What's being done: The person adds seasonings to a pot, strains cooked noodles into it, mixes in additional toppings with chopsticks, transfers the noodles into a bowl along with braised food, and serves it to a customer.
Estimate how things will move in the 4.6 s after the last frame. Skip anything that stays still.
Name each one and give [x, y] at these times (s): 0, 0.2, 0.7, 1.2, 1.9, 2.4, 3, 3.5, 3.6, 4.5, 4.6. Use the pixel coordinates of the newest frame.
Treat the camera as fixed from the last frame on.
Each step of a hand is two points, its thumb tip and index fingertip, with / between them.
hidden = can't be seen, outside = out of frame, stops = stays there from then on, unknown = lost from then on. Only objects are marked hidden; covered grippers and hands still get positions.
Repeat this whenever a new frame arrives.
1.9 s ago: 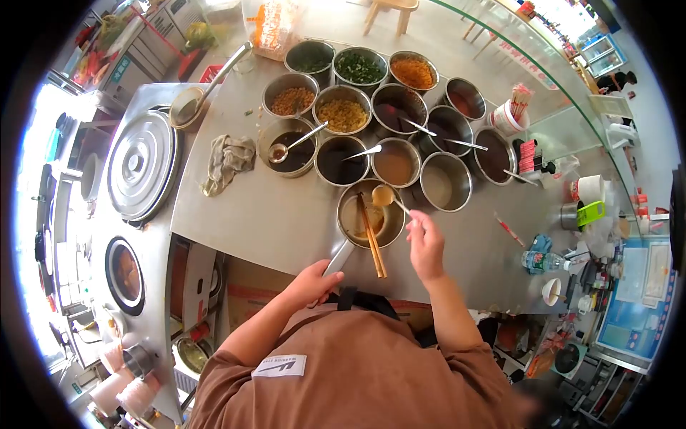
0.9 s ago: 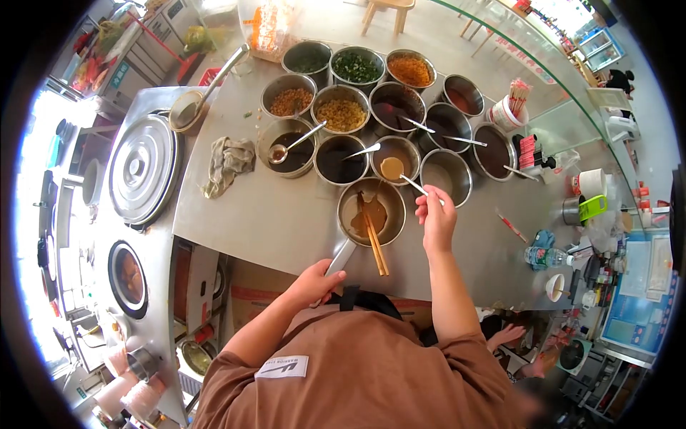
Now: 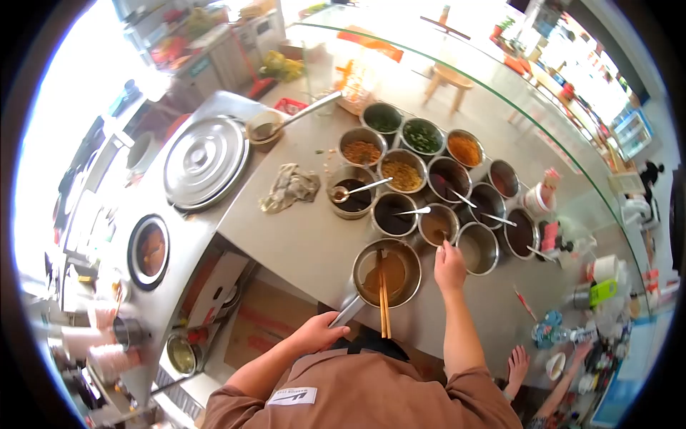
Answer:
steel saucepan with long handle: [386, 273] [340, 292] [217, 424] outside outside outside outside outside outside hidden hidden
pair of wooden chopsticks: [384, 297] [350, 317] [238, 423] outside outside outside outside outside outside outside outside
left hand: [349, 329]/[348, 325] [330, 364]/[328, 360] outside outside outside outside outside stops
right hand: [440, 248]/[444, 242] [444, 262]/[447, 255] [290, 363]/[285, 358] [261, 395]/[265, 391] [157, 426]/[159, 423] [148, 421]/[151, 418] [124, 402]/[126, 400] [134, 414]/[136, 412] [134, 412]/[135, 410] [115, 423]/[116, 421] [114, 422]/[115, 420]

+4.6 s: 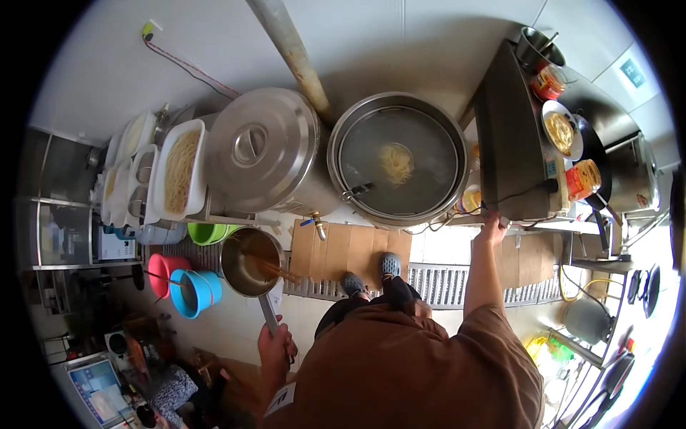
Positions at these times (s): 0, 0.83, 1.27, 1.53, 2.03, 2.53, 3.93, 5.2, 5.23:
steel saucepan with long handle: [252, 262] [229, 286] [232, 272] [235, 267] [237, 269] [264, 234] [357, 155] [161, 294] [162, 300]
pair of wooden chopsticks: [272, 268] [251, 288] [252, 275] [257, 269] [260, 271] [292, 246] [404, 176] [178, 283] [178, 289]
wire mesh noodle strainer: [394, 164] [394, 164] [386, 165] [388, 172] [380, 171] [394, 166] [363, 49] [154, 171] [154, 172]
portion of cooked noodles: [397, 163] [397, 163] [387, 165] [389, 172] [383, 172] [392, 168] [361, 143] [166, 293] [167, 299]
left hand: [284, 327]/[281, 319] [269, 340]/[268, 333] [267, 326]/[266, 320] [269, 322]/[268, 316] [272, 324]/[272, 318] [282, 308]/[285, 301] [352, 230]/[348, 243] [190, 341]/[192, 332] [191, 343]/[192, 335]
right hand: [499, 211]/[499, 215] [365, 193]/[362, 190] [393, 164]/[395, 167] [417, 162]/[417, 172] [410, 175]/[409, 183] [415, 169]/[417, 178] [432, 225]/[423, 222] [162, 202]/[155, 200] [162, 202]/[154, 201]

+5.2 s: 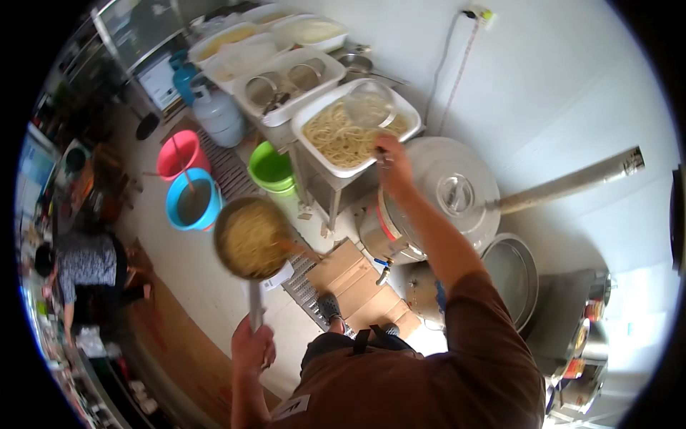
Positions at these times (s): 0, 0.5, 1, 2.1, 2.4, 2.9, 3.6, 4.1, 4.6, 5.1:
steel saucepan with long handle: [253, 238] [209, 288] [281, 293] hidden hidden [175, 415] outside outside outside outside
pair of wooden chopsticks: [299, 250] [238, 280] [308, 285] hidden hidden [187, 409] outside outside outside outside
wire mesh noodle strainer: [369, 105] [353, 110] [353, 110] [353, 110] [353, 110] hidden hidden hidden hidden hidden
portion of cooked noodles: [254, 238] [210, 289] [283, 294] hidden hidden [176, 416] outside outside outside outside
large round steel pot lid: [448, 195] [444, 197] [484, 288] [512, 365] [520, 395] hidden hidden hidden hidden hidden
left hand: [267, 329]/[265, 313] [238, 354]/[236, 344] [293, 368]/[292, 354] unknown
right hand: [378, 152]/[377, 143] [452, 193]/[459, 194] [493, 288]/[495, 287] unknown

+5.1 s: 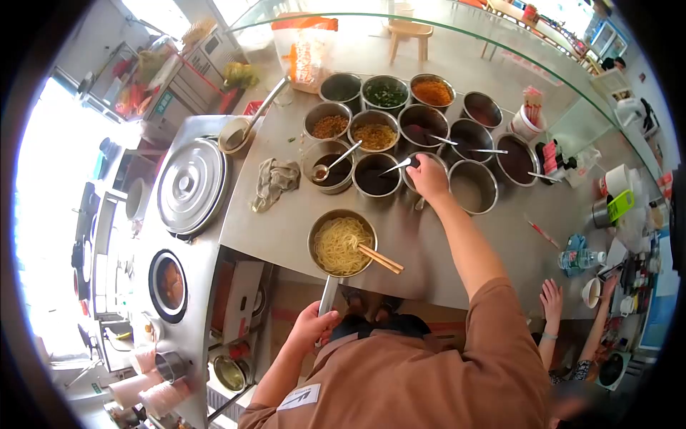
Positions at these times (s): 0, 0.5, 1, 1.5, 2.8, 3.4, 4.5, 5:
steel saucepan with long handle: [343, 242] [349, 223] [348, 220] [352, 217] [272, 174] [279, 155] [321, 142] [333, 105]
pair of wooden chopsticks: [378, 258] [383, 246] [382, 240] [388, 240] [308, 183] [311, 166] [361, 158] [370, 120]
small dark sauce ladle: [397, 166] [390, 171] [399, 177] [375, 202] [390, 190] stops
metal topping spoon: hidden hidden hidden hidden hidden [340, 128] [394, 123] [397, 109]
portion of cooked noodles: [342, 245] [345, 225] [345, 222] [348, 221] [270, 176] [277, 157] [320, 145] [331, 109]
left hand: [338, 312]/[334, 312] [330, 291]/[329, 291] [330, 286]/[327, 287] [331, 286]/[329, 287] [264, 243]/[266, 244] [262, 219]/[259, 223] [303, 209]/[303, 212] [308, 166]/[308, 171]
right hand: [410, 170]/[418, 160] [396, 175]/[394, 172] [416, 174]/[412, 174] [393, 198]/[389, 199] [340, 122]/[344, 122] [355, 126]/[352, 127] [418, 128]/[414, 127] [410, 98]/[409, 96]

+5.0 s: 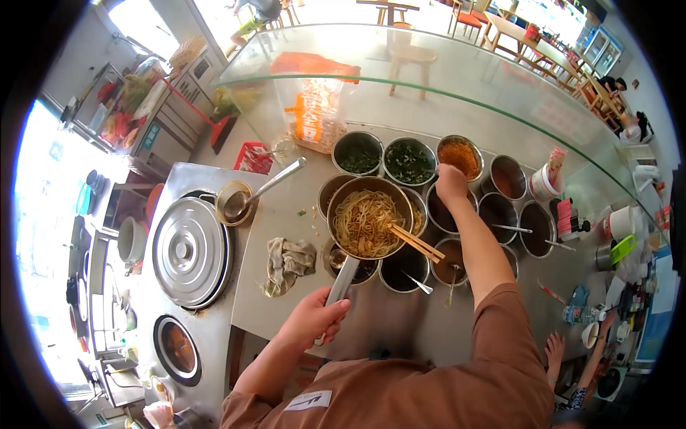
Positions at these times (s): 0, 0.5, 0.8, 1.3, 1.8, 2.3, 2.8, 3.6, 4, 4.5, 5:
steel saucepan with long handle: [370, 218] [354, 205] [351, 204] [329, 206] [351, 194] [421, 194] [431, 195] [437, 225] [427, 276] [420, 273] [425, 257]
pair of wooden chopsticks: [416, 242] [398, 226] [393, 222] [372, 222] [393, 211] [459, 222] [466, 222] [472, 256] [462, 305] [456, 299] [461, 283]
metal topping spoon: [427, 192] [428, 173] [397, 167] [371, 161] [393, 161] [470, 171] [472, 171] [478, 167] stops
portion of cooked noodles: [368, 223] [352, 209] [349, 209] [327, 212] [349, 198] [419, 198] [428, 198] [435, 228] [425, 279] [418, 276] [422, 261]
left hand: [348, 303]/[346, 304] [339, 283]/[336, 285] [336, 278]/[332, 282] [323, 282]/[319, 287] [339, 270]/[336, 272] [396, 269]/[392, 270] [407, 267]/[400, 271] [408, 306]/[403, 303] [393, 357]/[390, 353] [392, 354]/[388, 352] [399, 337]/[395, 335]
right hand: [440, 174]/[438, 170] [447, 176]/[443, 175] [432, 171]/[426, 166] [381, 156]/[379, 156] [434, 164]/[429, 160] [477, 175]/[476, 175] [489, 178]/[485, 178] [488, 233]/[497, 216] [466, 226]/[466, 221] [475, 229]/[473, 227] [500, 221]/[494, 222]

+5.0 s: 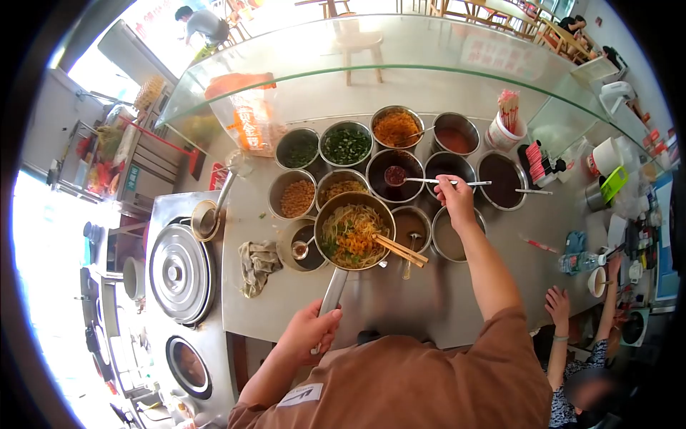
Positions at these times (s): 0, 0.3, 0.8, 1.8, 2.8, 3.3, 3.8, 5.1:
steel saucepan with long handle: [354, 231] [363, 219] [348, 233] [361, 337] [375, 344] [372, 344] [365, 344] [335, 346]
pair of wooden chopsticks: [400, 250] [408, 238] [397, 251] [384, 345] [399, 347] [391, 341] [386, 337] [356, 357]
small chili oil ladle: [418, 179] [398, 194] [417, 181] [402, 216] [402, 216] [402, 216] hidden hidden
portion of cooked noodles: [352, 235] [361, 225] [347, 237] [360, 340] [374, 345] [372, 346] [363, 346] [331, 349]
left hand: [340, 313]/[340, 312] [348, 299]/[348, 299] [343, 322]/[342, 317] [351, 389]/[348, 391] [370, 386]/[365, 388] [367, 386]/[364, 387] [356, 383]/[353, 385] [338, 386]/[337, 387]
right hand: [441, 178]/[437, 181] [441, 199]/[435, 194] [446, 181]/[440, 182] [381, 345]/[382, 339] [393, 348]/[395, 341] [396, 334]/[393, 330] [383, 336]/[383, 330] [359, 351]/[356, 348]

